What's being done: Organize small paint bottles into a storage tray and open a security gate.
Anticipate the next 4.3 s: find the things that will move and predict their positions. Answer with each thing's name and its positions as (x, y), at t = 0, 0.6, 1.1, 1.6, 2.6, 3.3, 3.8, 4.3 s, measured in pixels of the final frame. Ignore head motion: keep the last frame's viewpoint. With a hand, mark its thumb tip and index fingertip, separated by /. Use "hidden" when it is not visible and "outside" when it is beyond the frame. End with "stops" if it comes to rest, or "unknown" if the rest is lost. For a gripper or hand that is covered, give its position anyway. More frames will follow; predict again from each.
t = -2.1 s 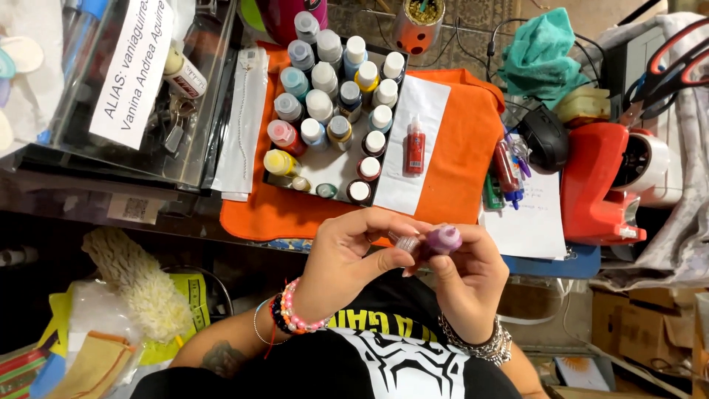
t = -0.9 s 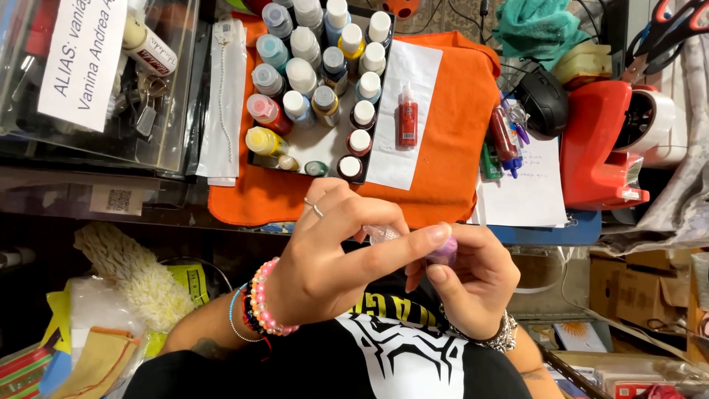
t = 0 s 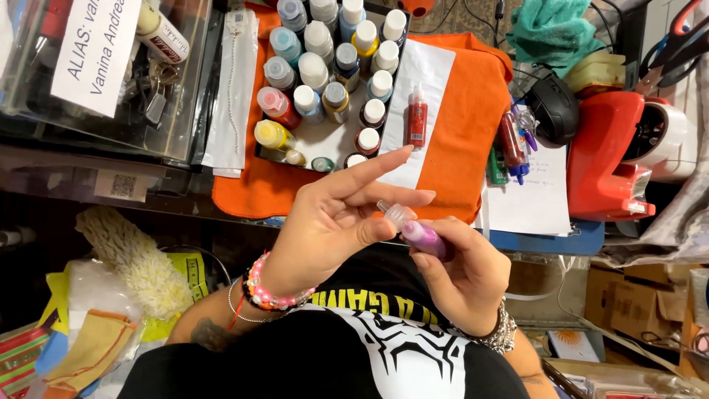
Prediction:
small purple glitter bottle: (428, 239) (425, 238) (419, 240) (432, 244) (397, 241) (314, 134) (312, 138) (298, 142)
clear cap of purple bottle: (394, 214) (397, 224) (395, 224) (403, 225) (359, 224) (336, 140) (312, 140) (293, 139)
left hand: (394, 227)/(407, 151) (411, 241)/(406, 184) (410, 240)/(406, 181) (413, 239)/(411, 169) (373, 232)/(351, 147) (208, 181)/(244, 164) (233, 178)/(257, 177) (260, 188)/(267, 190)
right hand: (419, 255)/(427, 226) (443, 247)/(442, 225) (429, 243)/(435, 225) (434, 247)/(430, 242) (388, 249)/(383, 216) (315, 141)/(317, 118) (302, 135)/(306, 122) (406, 124)/(401, 135)

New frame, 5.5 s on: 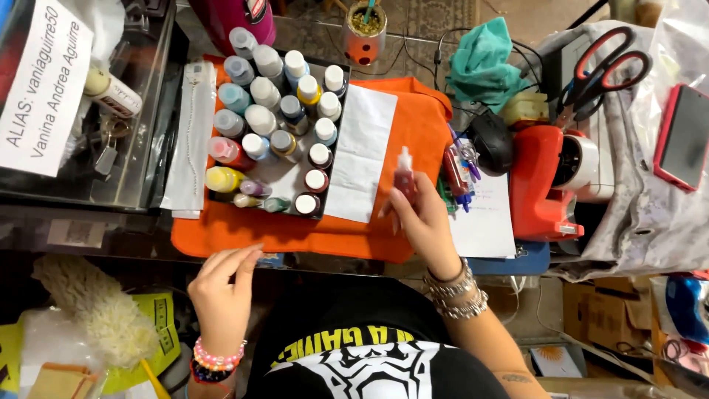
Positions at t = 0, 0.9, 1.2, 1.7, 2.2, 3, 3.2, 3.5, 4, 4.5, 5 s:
small red glitter bottle: (405, 183) (404, 277) (380, 280) (331, 272) (311, 265) (349, 266) (353, 264) (357, 263) (358, 265) (357, 265) (353, 270)
clear cap of red bottle: (404, 160) (393, 246) (369, 258) (317, 257) (278, 262) (310, 260) (314, 259) (320, 258) (322, 259) (320, 256) (322, 249)
left hand: (257, 252)/(259, 248) (382, 256)/(400, 224) (369, 270)/(379, 234) (312, 265)/(331, 235) (298, 290)/(274, 256) (308, 267)/(314, 249) (316, 264)/(319, 248) (325, 264)/(325, 247) (326, 266)/(329, 250) (327, 265)/(326, 248) (323, 264)/(321, 231)
right hand: (394, 191)/(395, 193) (397, 302)/(383, 279) (381, 294)/(367, 283) (335, 283)/(331, 264) (314, 261)/(309, 244) (341, 280)/(348, 264) (344, 279)/(351, 264) (348, 275)/(353, 264) (350, 278)/(350, 266) (348, 278)/(352, 268) (344, 286)/(350, 266)

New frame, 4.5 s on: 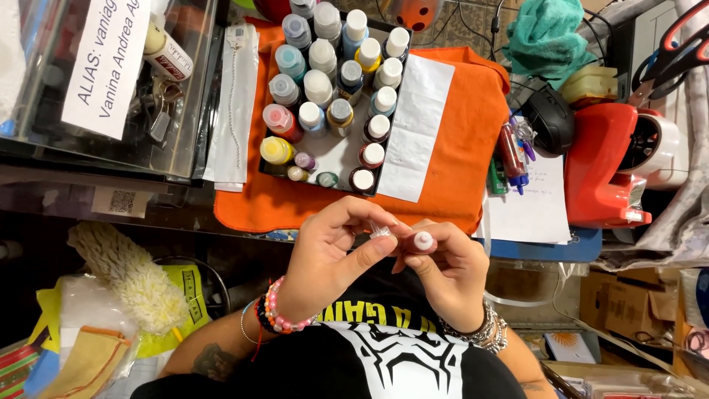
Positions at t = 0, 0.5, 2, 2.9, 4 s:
small red glitter bottle: (421, 243) (414, 248) (515, 261) (382, 255) (317, 248)
clear cap of red bottle: (380, 232) (385, 225) (519, 245) (352, 250) (284, 238)
left hand: (393, 241)/(392, 224) (392, 240)/(390, 205) (538, 254)/(514, 241) (363, 259)/(361, 242) (285, 243)/(283, 236)
right hand: (411, 256)/(411, 246) (404, 264)/(407, 244) (499, 257)/(509, 236) (374, 269)/(369, 243) (310, 280)/(315, 224)

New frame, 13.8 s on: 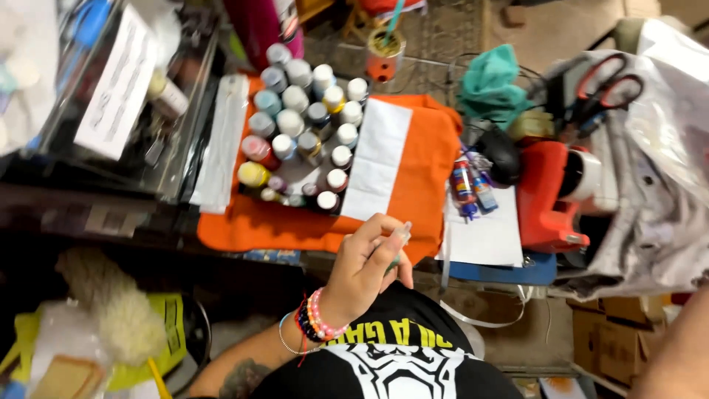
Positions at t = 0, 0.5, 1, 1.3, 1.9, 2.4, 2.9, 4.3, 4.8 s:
small green glitter bottle: (392, 259) (403, 255) (458, 275) (453, 267) (418, 259) (414, 258) (418, 256) (411, 273) (355, 280)
clear cap of green bottle: (403, 234) (407, 234) (477, 271) (473, 260) (461, 246) (459, 241) (465, 246) (446, 265) (380, 270)
left hand: (401, 237)/(407, 248) (399, 239)/(415, 247) (465, 272)/(476, 274) (459, 265)/(472, 264) (430, 275)/(425, 211) (429, 272)/(428, 214) (431, 267)/(441, 229) (418, 285)/(429, 253) (378, 290)/(376, 275)

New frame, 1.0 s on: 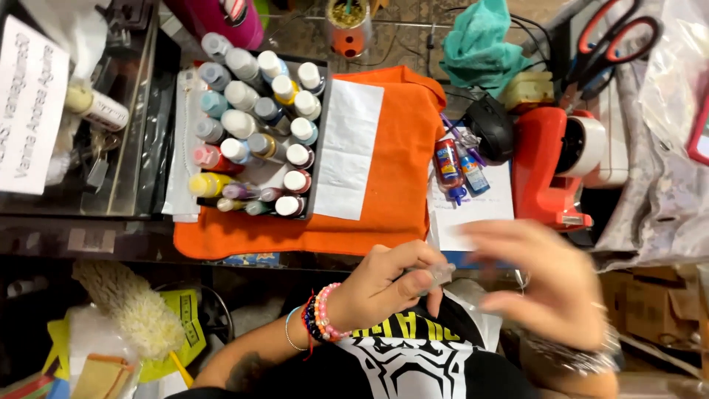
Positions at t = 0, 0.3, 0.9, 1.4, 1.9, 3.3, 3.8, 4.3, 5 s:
small green glitter bottle: (421, 277) (418, 267) (382, 258) (377, 259) (381, 256) (377, 273) (316, 286) (283, 277) (299, 273)
clear cap of green bottle: (442, 272) (440, 258) (428, 241) (427, 236) (433, 241) (408, 267) (334, 278) (313, 272) (333, 271)
left hand: (425, 275)/(444, 272) (421, 265)/(442, 260) (397, 275)/(387, 206) (395, 272)/(389, 209) (396, 268)/(404, 225) (386, 284)/(395, 251) (337, 298)/(339, 278) (294, 273)/(300, 281) (303, 276)/(316, 276)
right hand: (494, 294)/(489, 240) (430, 268)/(428, 249) (438, 243)/(437, 243) (425, 242)/(427, 232) (435, 248)/(439, 236) (414, 273)/(411, 259) (342, 282)/(329, 275) (321, 300)/(324, 246) (333, 280)/(332, 251)

